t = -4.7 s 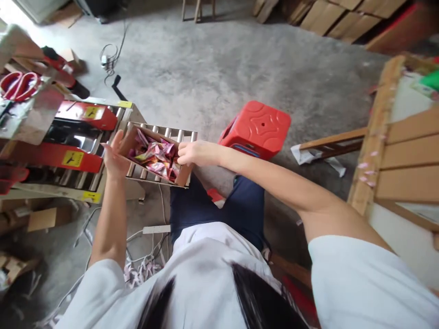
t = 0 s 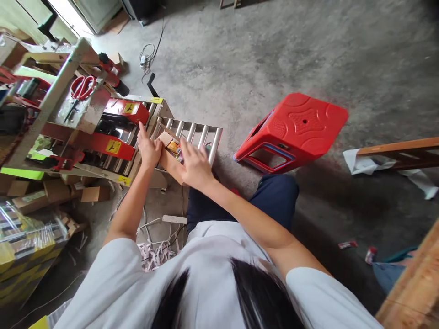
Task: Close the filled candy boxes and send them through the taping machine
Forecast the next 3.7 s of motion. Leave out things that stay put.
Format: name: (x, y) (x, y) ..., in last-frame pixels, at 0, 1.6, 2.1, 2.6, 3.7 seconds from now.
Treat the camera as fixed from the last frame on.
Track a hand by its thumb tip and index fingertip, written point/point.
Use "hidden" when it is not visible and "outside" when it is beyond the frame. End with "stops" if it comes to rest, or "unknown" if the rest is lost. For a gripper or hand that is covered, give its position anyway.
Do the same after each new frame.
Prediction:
cardboard candy box: hidden outside outside (183, 149) (184, 155)
left hand: (159, 137)/(149, 123) (236, 167)/(237, 156) unknown
right hand: (173, 170)/(174, 144) outside outside (216, 164)/(212, 169) (189, 158)/(184, 144)

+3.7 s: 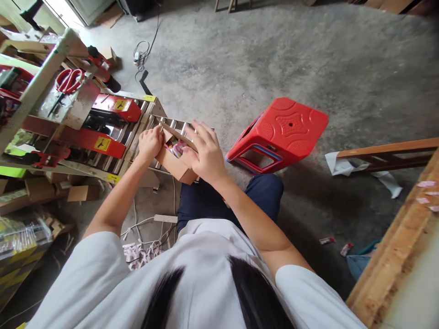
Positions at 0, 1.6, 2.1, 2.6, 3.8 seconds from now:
cardboard candy box: hidden outside outside (169, 144) (168, 152)
left hand: (161, 135)/(162, 128) (226, 170)/(228, 156) unknown
right hand: (180, 156)/(174, 143) outside outside (188, 162)/(187, 170) (169, 171)/(171, 150)

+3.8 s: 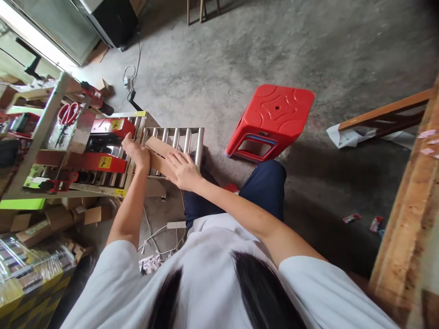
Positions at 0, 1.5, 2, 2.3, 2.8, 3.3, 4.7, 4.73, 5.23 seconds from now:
cardboard candy box: hidden hidden (314, 160) (165, 141) (153, 144) (164, 155) (169, 154) stops
left hand: (139, 144)/(134, 133) (284, 187)/(277, 178) (266, 156)/(293, 173) unknown

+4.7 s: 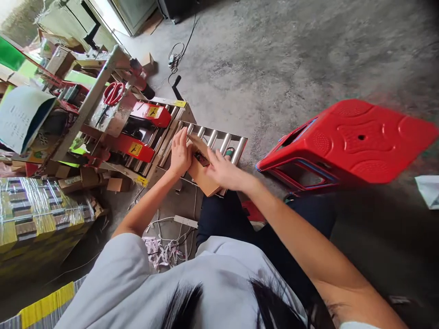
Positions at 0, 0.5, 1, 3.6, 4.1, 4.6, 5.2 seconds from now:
cardboard candy box: hidden hidden hidden hidden outside (185, 155) (195, 164)
left hand: (190, 145)/(188, 130) (198, 168)/(199, 151) (217, 168)/(211, 163) outside/(403, 315) unknown
right hand: (199, 173)/(204, 150) (205, 178)/(207, 150) (208, 173)/(208, 153) unknown

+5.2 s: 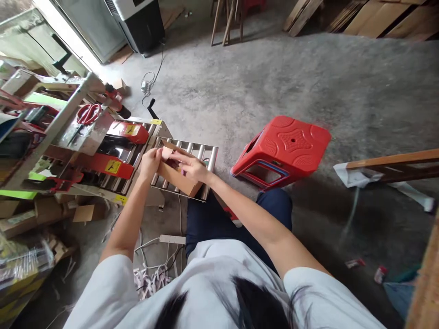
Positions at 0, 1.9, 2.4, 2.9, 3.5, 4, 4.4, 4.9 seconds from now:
cardboard candy box: hidden hidden outside (180, 164) (177, 164) (184, 157) (174, 159) (182, 166)
left hand: (162, 150)/(162, 157) (284, 212)/(276, 208) unknown

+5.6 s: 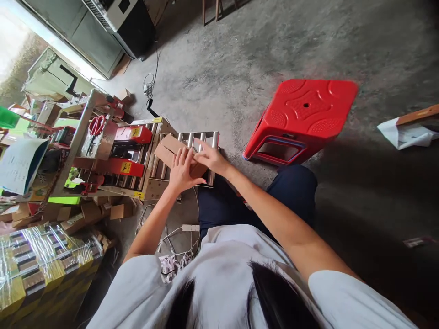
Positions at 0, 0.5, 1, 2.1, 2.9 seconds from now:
right hand: (194, 161)/(191, 143) (301, 185)/(295, 178) unknown

